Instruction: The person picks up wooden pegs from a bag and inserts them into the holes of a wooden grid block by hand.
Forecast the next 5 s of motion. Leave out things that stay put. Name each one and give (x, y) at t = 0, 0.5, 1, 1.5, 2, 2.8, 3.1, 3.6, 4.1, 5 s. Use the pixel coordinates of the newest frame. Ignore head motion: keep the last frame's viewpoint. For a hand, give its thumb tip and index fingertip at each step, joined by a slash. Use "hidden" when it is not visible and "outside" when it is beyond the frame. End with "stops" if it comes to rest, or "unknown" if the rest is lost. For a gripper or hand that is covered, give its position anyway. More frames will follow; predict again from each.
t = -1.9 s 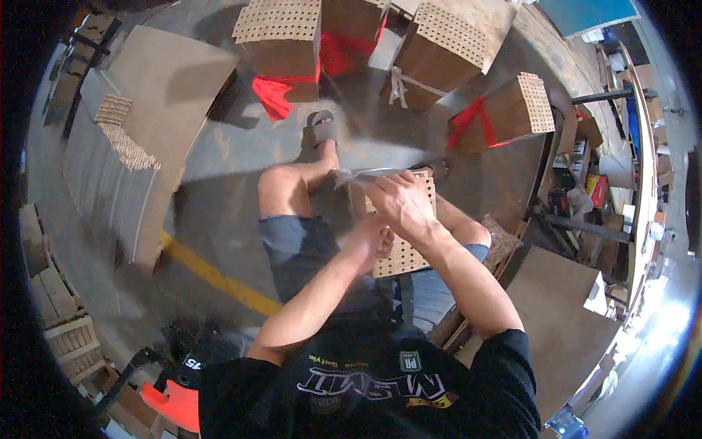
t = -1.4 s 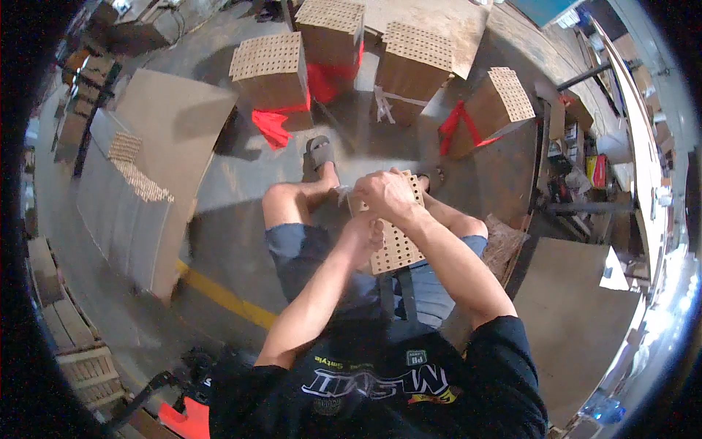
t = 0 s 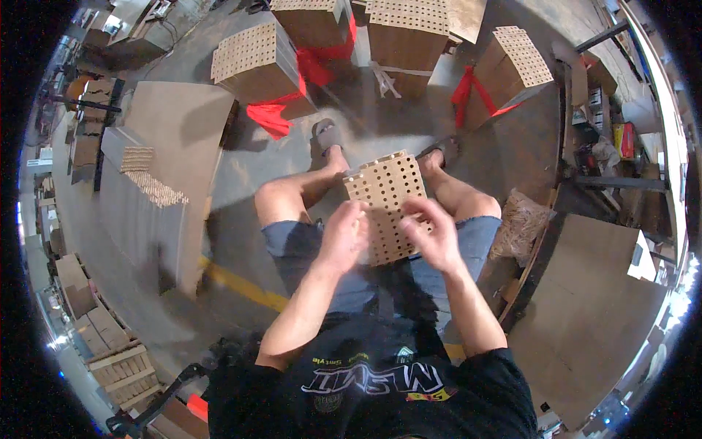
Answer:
handful of wooden pegs: (360, 225) (371, 218) (382, 211) (375, 218) (375, 217) (374, 216) (371, 213) (369, 209) (380, 212) (373, 210)
left hand: (355, 200)/(364, 205) (390, 198)/(399, 201) (374, 191)/(387, 195) (376, 202)/(389, 197) (404, 181)/(411, 186) (375, 197)/(376, 200) (374, 196)/(374, 200) (366, 188)/(373, 190) (381, 188)/(388, 196) (373, 176)/(380, 183)
right hand: (405, 223)/(407, 201) (395, 231)/(392, 218) (414, 173)/(418, 169) (398, 168)/(397, 161) (411, 182)/(411, 175) (393, 172)/(394, 165) (388, 175)/(378, 168) (382, 195)/(380, 179) (414, 165)/(414, 158) (398, 200)/(404, 185)

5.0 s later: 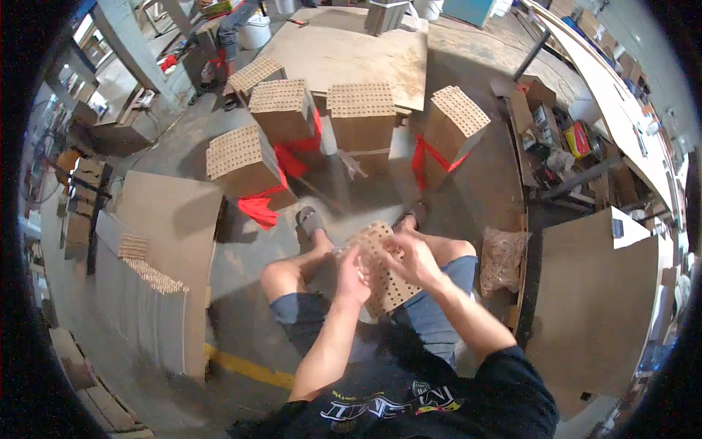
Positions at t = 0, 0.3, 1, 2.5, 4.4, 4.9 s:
handful of wooden pegs: (361, 272) (374, 267) (373, 269) (361, 274) (376, 275) (374, 268)
left hand: (355, 245)/(362, 249) (368, 249)/(376, 252) (371, 259)/(372, 251) (356, 251)/(364, 259) (373, 262)/(380, 254) (365, 253)/(381, 249)
right hand: (379, 257)/(381, 245) (379, 284)/(380, 272) (403, 239)/(403, 234) (375, 258)/(373, 251) (387, 234)/(387, 231) (382, 238)/(382, 236)

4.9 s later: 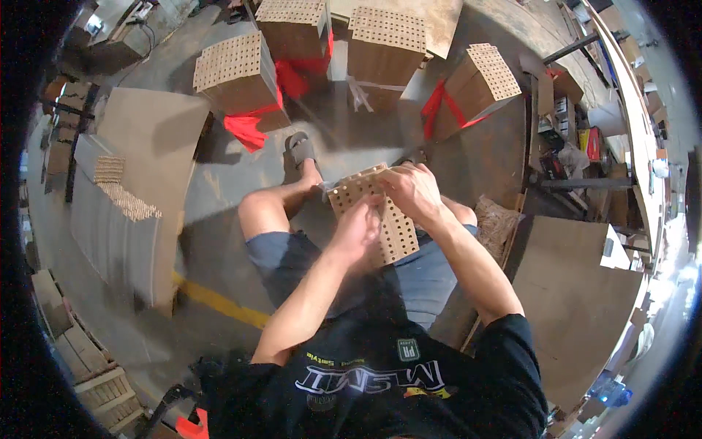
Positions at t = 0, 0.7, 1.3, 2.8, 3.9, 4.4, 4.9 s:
handful of wooden pegs: (372, 217) (366, 221) (363, 222) (360, 227) (349, 229) (346, 226) (356, 227)
left hand: (366, 198)/(383, 198) (361, 198)/(377, 199) (356, 205)/(367, 194) (355, 208)/(363, 207) (339, 206)/(356, 209) (333, 204)/(346, 207) (346, 200)/(356, 202)
right hand: (389, 186)/(389, 183) (389, 193)/(389, 185) (376, 188)/(371, 183) (369, 196)/(367, 190) (356, 193)/(358, 187) (353, 208)/(354, 195) (362, 229)/(363, 220)

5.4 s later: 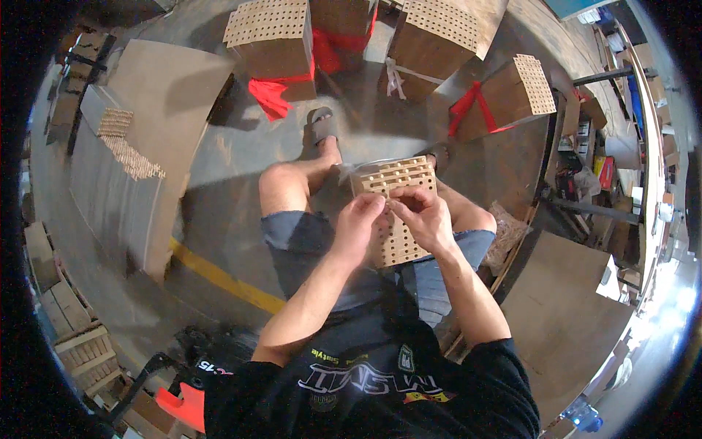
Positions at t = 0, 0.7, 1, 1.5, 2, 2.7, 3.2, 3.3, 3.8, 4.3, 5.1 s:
left hand: (381, 195)/(383, 195) (357, 193)/(367, 194) (342, 186)/(356, 190) (383, 201)/(382, 192) (389, 197)/(394, 193) (385, 193)/(391, 192) (316, 187)/(315, 184) (289, 186)/(285, 181) (298, 189)/(281, 168) (300, 188)/(301, 163) (293, 195)/(281, 180)
right hand: (395, 202)/(396, 192) (381, 194)/(376, 184) (378, 192)/(370, 179) (391, 227)/(391, 217) (437, 189)/(440, 181) (429, 177)/(434, 172) (475, 278)/(475, 274) (457, 277)/(456, 272) (410, 245)/(419, 240) (458, 149)/(451, 152) (446, 261)/(440, 263)

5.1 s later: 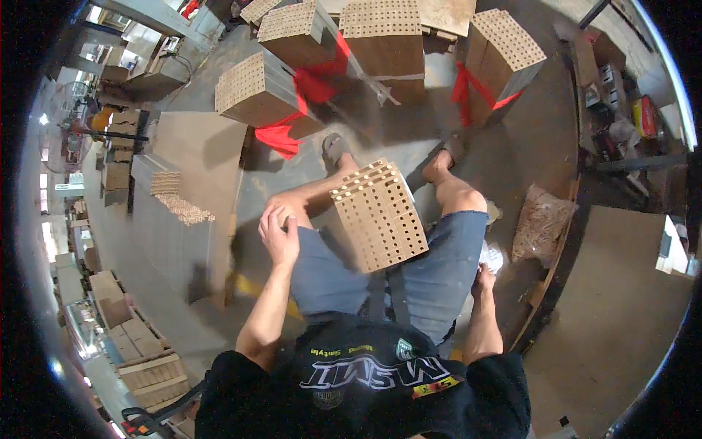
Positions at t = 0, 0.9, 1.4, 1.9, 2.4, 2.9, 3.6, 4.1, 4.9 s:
handful of wooden pegs: hidden (384, 220) (388, 222) (376, 228) (380, 222) (385, 228) (371, 229) (376, 226) (374, 237)
left hand: (292, 218)/(281, 207) (377, 207)/(395, 201) (379, 201)/(389, 200) (363, 207)/(380, 205) (368, 204)/(384, 201) (379, 203)/(391, 202) (361, 213)/(375, 207) (365, 208)/(378, 201) (363, 222)/(379, 215)
right hand: (484, 260)/(478, 262) (368, 212)/(365, 211) (401, 185)/(398, 174) (399, 185)/(399, 177) (401, 187)/(397, 184) (379, 222)/(377, 210) (385, 190)/(385, 185) (378, 214)/(380, 192) (379, 193)/(377, 188)

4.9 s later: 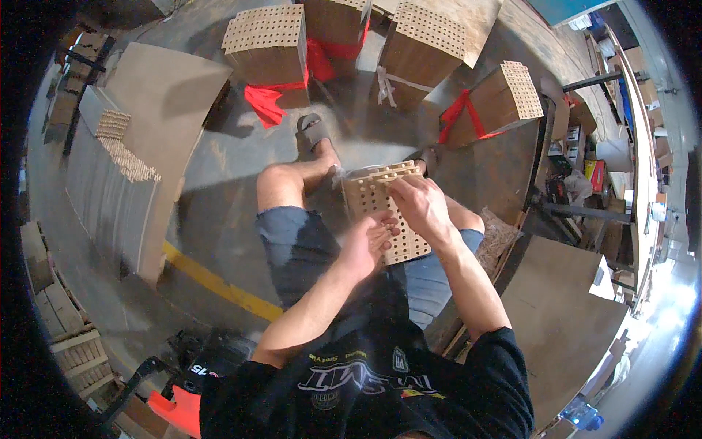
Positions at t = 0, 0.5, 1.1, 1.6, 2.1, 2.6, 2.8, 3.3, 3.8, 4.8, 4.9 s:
left hand: (375, 217)/(390, 213) (380, 209)/(391, 207) (376, 211)/(394, 213) (368, 217)/(380, 215) (370, 212)/(382, 209) (370, 219)/(383, 219) (377, 224)/(386, 224) (379, 218)/(386, 222) (395, 219)/(405, 221) (394, 212)/(406, 216) (393, 212)/(407, 216)
right hand: (398, 192)/(397, 186) (397, 220)/(397, 205) (395, 220)/(393, 212) (382, 196)/(383, 192) (385, 203)/(385, 193) (378, 199)/(378, 193) (373, 205)/(370, 192) (368, 207)/(366, 196) (407, 221)/(407, 219) (407, 233)/(408, 221) (406, 236)/(407, 223)

